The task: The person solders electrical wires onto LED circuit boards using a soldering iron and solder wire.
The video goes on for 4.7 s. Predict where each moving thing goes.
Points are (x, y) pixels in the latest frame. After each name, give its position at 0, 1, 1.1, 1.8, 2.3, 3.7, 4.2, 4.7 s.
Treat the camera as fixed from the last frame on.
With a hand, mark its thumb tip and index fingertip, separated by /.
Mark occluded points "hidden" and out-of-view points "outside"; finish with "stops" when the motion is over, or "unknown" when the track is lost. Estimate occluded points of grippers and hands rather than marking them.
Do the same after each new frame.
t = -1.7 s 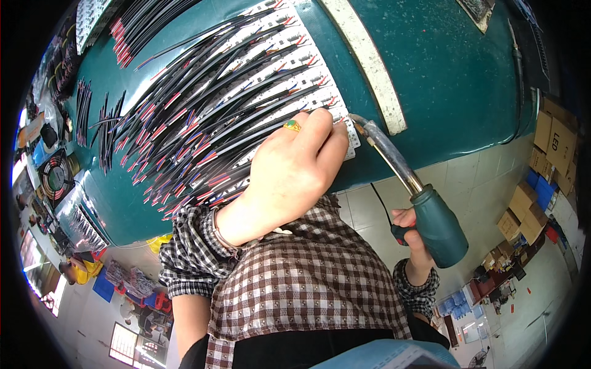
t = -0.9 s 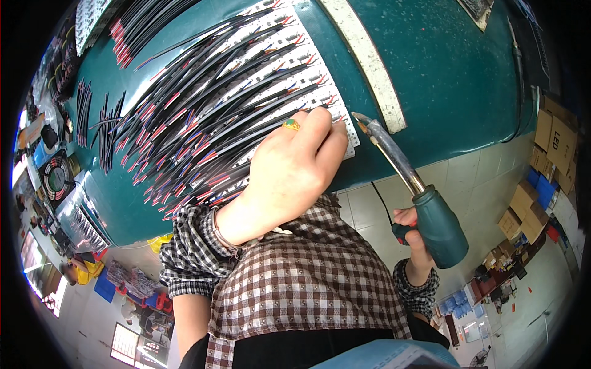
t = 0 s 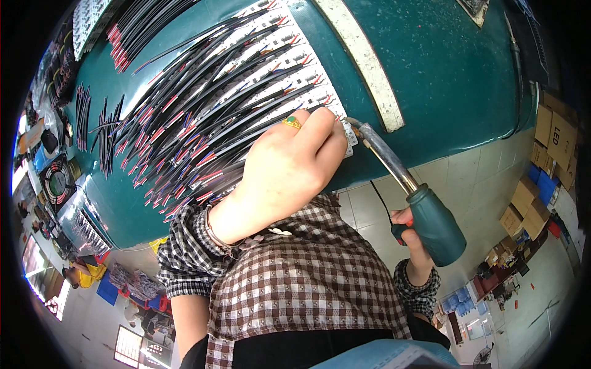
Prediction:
green soldering gun: (424, 201) (428, 206) (427, 207) (420, 208) (443, 200) (455, 195) (460, 207) (447, 212)
black wire with red tips: hidden hidden hidden hidden hidden (213, 5) (226, 89) (255, 198)
left hand: (326, 141)/(337, 129) (313, 147)/(338, 130) (314, 148)/(338, 130) (317, 147)/(337, 130) (310, 154)/(332, 131) (204, 8)/(198, 3) (272, 120)/(304, 94) (327, 156)/(349, 138)
right hand: (393, 234)/(405, 208) (396, 238)/(408, 210) (392, 238)/(405, 211) (387, 238)/(401, 215) (424, 234)/(425, 191) (440, 224)/(439, 185) (441, 237)/(442, 194) (433, 246)/(428, 200)

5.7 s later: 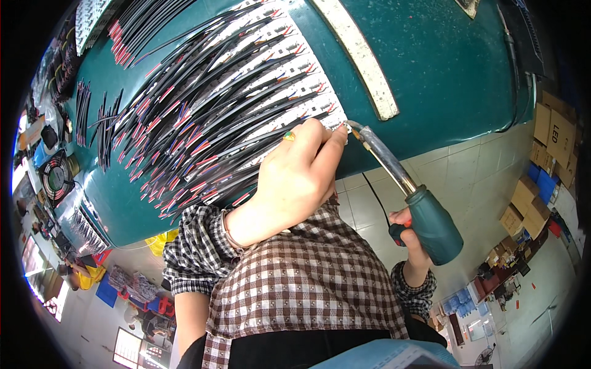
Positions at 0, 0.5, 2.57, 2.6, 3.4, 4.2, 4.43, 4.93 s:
green soldering gun: (422, 203) (426, 206) (426, 208) (426, 208) (422, 211) (433, 213) (435, 210) (424, 209)
left hand: (325, 148)/(344, 132) (326, 148)/(345, 133) (323, 157)/(332, 137) (322, 156)/(331, 137) (314, 155)/(340, 136) stops
right hand: (391, 234)/(403, 209) (388, 236)/(404, 207) (400, 239)/(407, 209) (400, 239)/(408, 208) (393, 241)/(409, 209) (408, 244)/(408, 212) (416, 243)/(413, 201) (404, 239)/(409, 203)

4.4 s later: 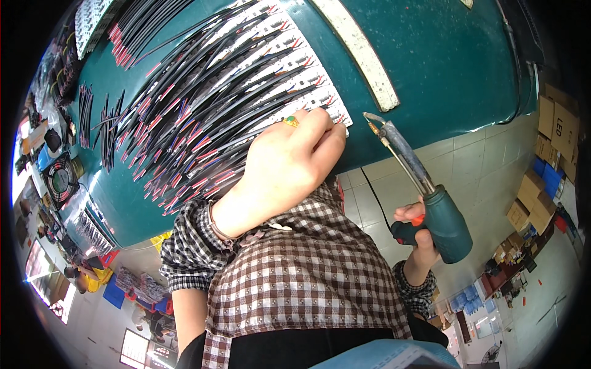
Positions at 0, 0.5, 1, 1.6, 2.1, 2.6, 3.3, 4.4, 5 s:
green soldering gun: (438, 202) (426, 202) (424, 202) (474, 172) (432, 201) (428, 196) (468, 176) (511, 80) (507, 66)
LED circuit panel with soldered wires: (240, 97) (240, 97) (240, 97) (240, 97) (240, 97) (240, 97) (240, 97) (288, 115) (300, 91)
left hand: (312, 146)/(337, 129) (313, 147)/(336, 129) (313, 146)/(335, 129) (325, 152)/(331, 134) (324, 144)/(333, 126) (323, 146)/(331, 128) (322, 145)/(337, 128) (296, 58)/(268, 35) (294, 45)/(272, 16)
right hand: (419, 237)/(415, 194) (406, 233)/(412, 195) (400, 233)/(409, 210) (473, 204)/(450, 159) (413, 231)/(417, 193) (408, 229)/(412, 191) (469, 207)/(444, 165) (521, 81)/(506, 65) (515, 68)/(499, 52)

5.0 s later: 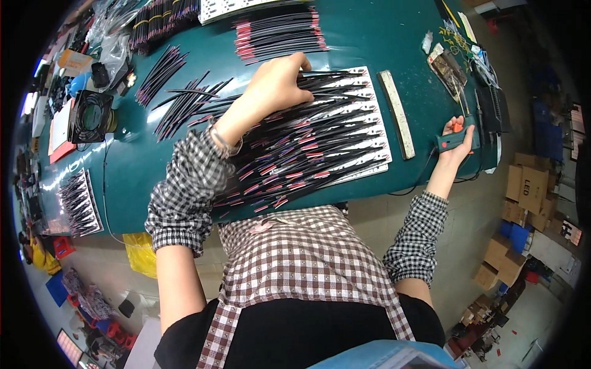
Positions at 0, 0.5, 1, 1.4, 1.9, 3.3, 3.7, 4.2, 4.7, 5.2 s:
green soldering gun: (466, 127) (464, 118) (453, 128) (458, 129) hidden (443, 105) (449, 117) (455, 122) (438, 108) (454, 119)
LED circuit panel with soldered wires: (309, 134) (222, 126) (79, 202) (60, 226) (53, 200) (60, 208) (67, 199) (68, 191) (42, 223) (59, 190)
stack of wired LED panels: (79, 203) (79, 203) (79, 203) (79, 203) (79, 203) (60, 212) (69, 203) (76, 189) (81, 179) (81, 179)
left hand: (313, 99)/(303, 73) (199, 117)/(200, 87) (64, 241)/(47, 211) (45, 233)/(38, 209) (39, 193)/(41, 172) (54, 236)/(51, 227) (62, 238)/(56, 228) (71, 239)/(74, 237) (63, 179)/(43, 164) (64, 208)/(57, 188)
right hand: (473, 128)/(460, 118) (475, 122)/(461, 112) (468, 120)/(457, 110) (467, 122)/(459, 114) (463, 125)/(448, 124) (459, 117)/(447, 108) (466, 125)/(455, 116) (467, 123)/(456, 115) (486, 60)/(475, 53) (463, 123)/(452, 117)

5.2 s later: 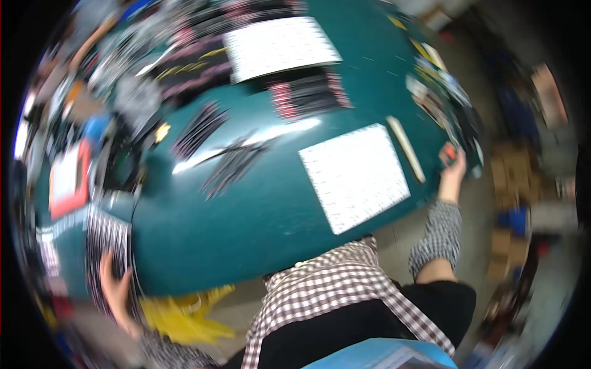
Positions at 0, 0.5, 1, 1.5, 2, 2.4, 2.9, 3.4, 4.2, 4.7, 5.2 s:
LED circuit panel with soldered wires: (111, 254) (120, 237) (118, 247) (111, 255) (114, 256) (106, 262) (113, 256) (115, 252) (118, 247) (116, 259) (112, 261)
stack of wired LED panels: (116, 258) (116, 258) (116, 258) (116, 258) (136, 239) (131, 242) (134, 244) (134, 243) (134, 243) (130, 254) (125, 256)
left hand: (122, 272)/(109, 252) (102, 227)/(96, 229) (99, 231)/(95, 239) (93, 228)/(96, 235) (100, 239)/(99, 241) (86, 236)/(88, 235) (95, 233)/(98, 248) (98, 226)/(98, 241) (100, 223)/(103, 236) (95, 250)/(98, 259) (90, 251)/(95, 258)
right hand: (456, 147)/(448, 144) (458, 135)/(451, 138) (199, 231)/(190, 214) (125, 262)/(129, 257) (127, 257)/(136, 269) (125, 272)/(141, 276) (133, 259)/(142, 267) (138, 243)/(141, 243) (137, 226)/(142, 215) (120, 239)/(122, 234) (110, 244)/(115, 246)

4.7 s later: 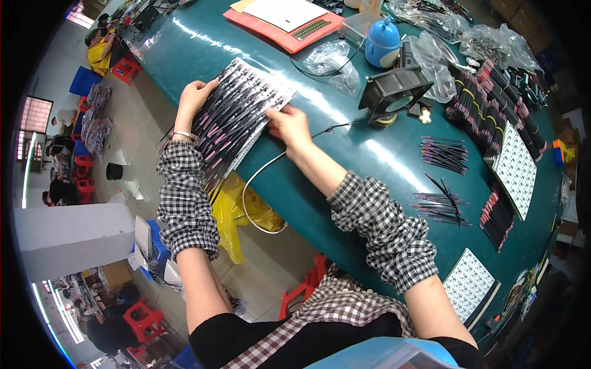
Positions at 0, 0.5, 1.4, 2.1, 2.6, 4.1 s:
LED circuit panel with soldered wires: (235, 115) (233, 113) (236, 114) (231, 116) (259, 102) (454, 324)
stack of wired LED panels: (242, 125) (239, 122) (246, 123) (242, 124) (263, 111) (449, 327)
left hand: (217, 81)/(206, 89) (213, 76)/(205, 86) (220, 83)/(208, 88) (194, 110)/(190, 121) (189, 98)/(172, 82) unknown
right hand: (264, 108)/(268, 108) (255, 101)/(251, 106) (277, 89)/(284, 100) (289, 83)/(300, 75) (295, 101)/(305, 79) (487, 288)/(491, 275)

